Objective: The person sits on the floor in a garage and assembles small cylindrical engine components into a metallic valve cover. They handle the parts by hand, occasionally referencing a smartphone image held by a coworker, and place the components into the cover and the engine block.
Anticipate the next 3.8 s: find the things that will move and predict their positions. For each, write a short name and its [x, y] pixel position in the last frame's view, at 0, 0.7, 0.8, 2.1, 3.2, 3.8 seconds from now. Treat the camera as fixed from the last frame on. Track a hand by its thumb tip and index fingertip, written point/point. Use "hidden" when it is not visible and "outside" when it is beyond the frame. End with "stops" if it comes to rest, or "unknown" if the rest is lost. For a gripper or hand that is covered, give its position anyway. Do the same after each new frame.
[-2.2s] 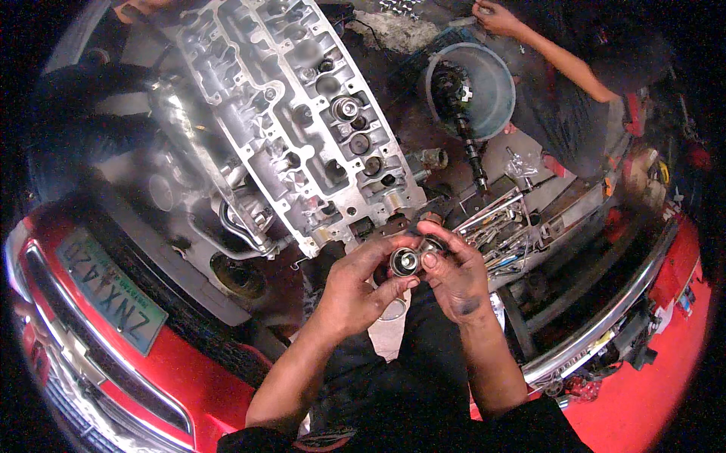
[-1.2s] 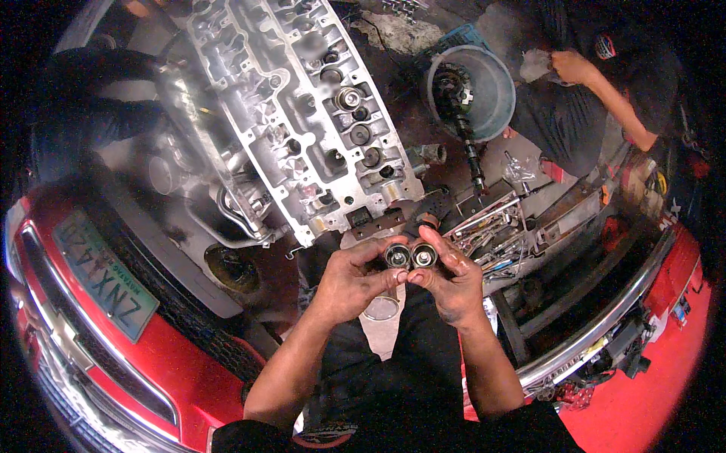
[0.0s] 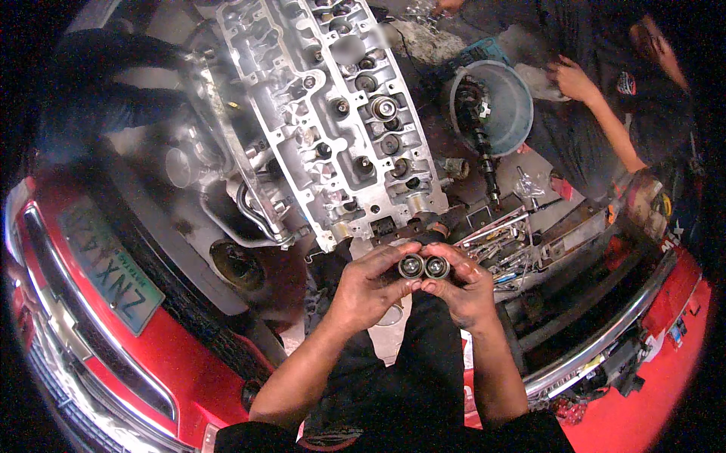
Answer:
shiny metal valve lifter: [411, 266] [388, 265] [387, 265] [374, 260] [308, 143] hidden
shiny metal valve lifter: [437, 267] [415, 266] [414, 266] [398, 261] [382, 262] [466, 276]
left hand: [418, 287]/[414, 248] [400, 286]/[392, 247] [399, 286]/[391, 247] [383, 280]/[376, 242] [319, 159]/[299, 134] [355, 87]/[368, 71]
right hand: [422, 288]/[429, 250] [400, 287]/[407, 249] [400, 287]/[407, 249] [383, 282]/[390, 245] [369, 277]/[382, 243] [454, 294]/[460, 258]

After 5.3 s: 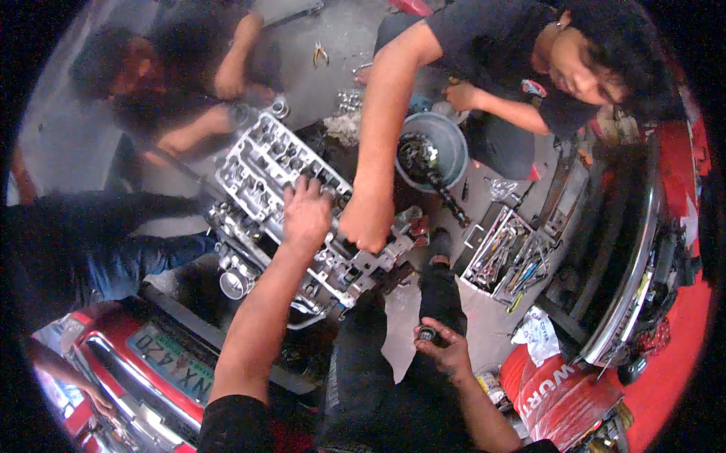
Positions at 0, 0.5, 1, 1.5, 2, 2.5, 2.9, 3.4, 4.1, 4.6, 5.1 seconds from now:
shiny metal valve lifter: [427, 334] [395, 337] [437, 336] [457, 339] [461, 340] [428, 337] [403, 340] [409, 341] [402, 342] [379, 347] [376, 339]
dark worn valve lifter: hidden hidden hidden hidden hidden [475, 322] [422, 329] [426, 332] [418, 336] [392, 341] [389, 333]
left hand: [324, 204]/[324, 200] [388, 350]/[383, 316] [440, 342]/[436, 329] [468, 340]/[455, 325] [472, 343]/[460, 327] [438, 340]/[422, 323] [410, 347]/[403, 331] [416, 349]/[408, 331] [406, 352]/[404, 332] [379, 357]/[382, 335] [372, 347]/[380, 327]
right hand: [416, 347]/[424, 323] [388, 348]/[391, 327] [513, 331]/[520, 318] [613, 336]/[616, 337] [616, 340]/[617, 342] [477, 332]/[483, 314] [422, 341]/[423, 319] [426, 345]/[425, 323] [420, 350]/[419, 327] [393, 355]/[391, 333] [390, 346]/[391, 324]

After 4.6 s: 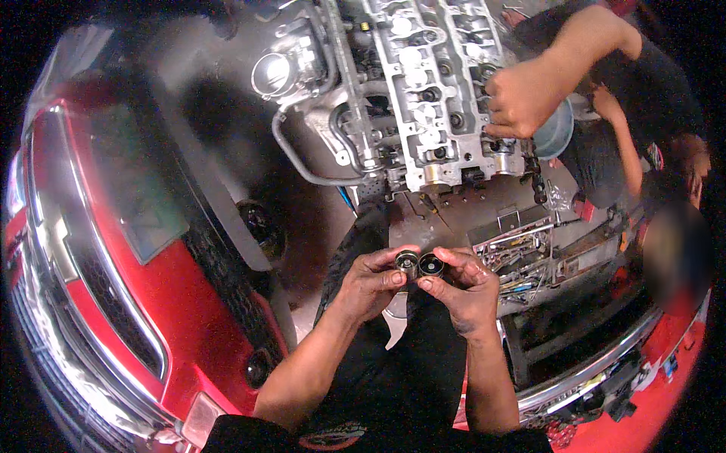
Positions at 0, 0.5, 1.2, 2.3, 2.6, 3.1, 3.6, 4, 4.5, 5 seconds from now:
shiny metal valve lifter: [406, 264] [407, 250] [427, 250] [435, 249] [435, 250] [435, 251] [434, 250] [435, 248] [418, 242] [370, 228]
dark worn valve lifter: [431, 265] [429, 253] [442, 262] [449, 261] [450, 262] [447, 264] [448, 263] [448, 261] [450, 252] hidden
left hand: [403, 276]/[414, 251] [400, 259]/[416, 239] [422, 259]/[434, 245] [434, 251]/[440, 247] [433, 254]/[440, 248] [432, 256]/[440, 248] [431, 256]/[439, 248] [430, 254]/[437, 244] [422, 252]/[417, 223] [388, 241]/[360, 213]
right hand: [423, 284]/[435, 254] [421, 270]/[437, 243] [436, 272]/[441, 247] [441, 273]/[450, 246] [442, 277]/[452, 247] [439, 278]/[449, 250] [439, 277]/[448, 251] [440, 275]/[448, 247] [472, 243]/[455, 245] [402, 216]/[385, 217]

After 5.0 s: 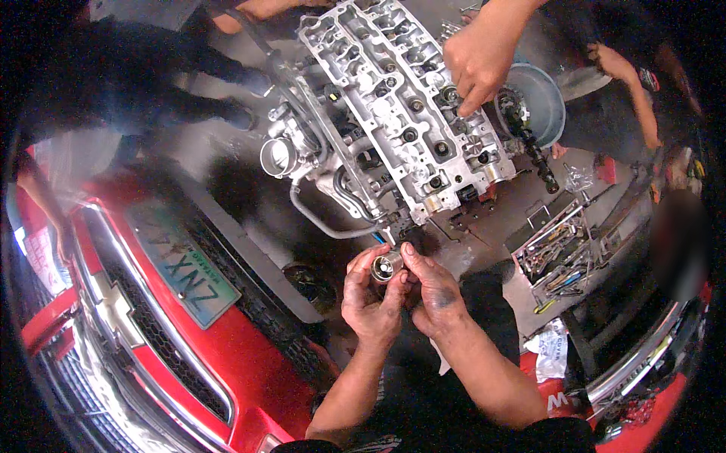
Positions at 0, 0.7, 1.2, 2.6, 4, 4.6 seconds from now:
shiny metal valve lifter: [386, 266] [381, 277] [404, 265] [450, 233] [445, 242] [564, 301]
left hand: [404, 273]/[372, 256] [398, 281]/[370, 262] [411, 274]/[395, 247] [451, 250]/[440, 217] [456, 249]/[437, 230] [564, 311]/[569, 288]
right hand: [410, 249]/[398, 253] [380, 285]/[380, 273] [409, 266]/[396, 260] [458, 228]/[435, 226] [440, 256]/[446, 245] [585, 353]/[584, 352]

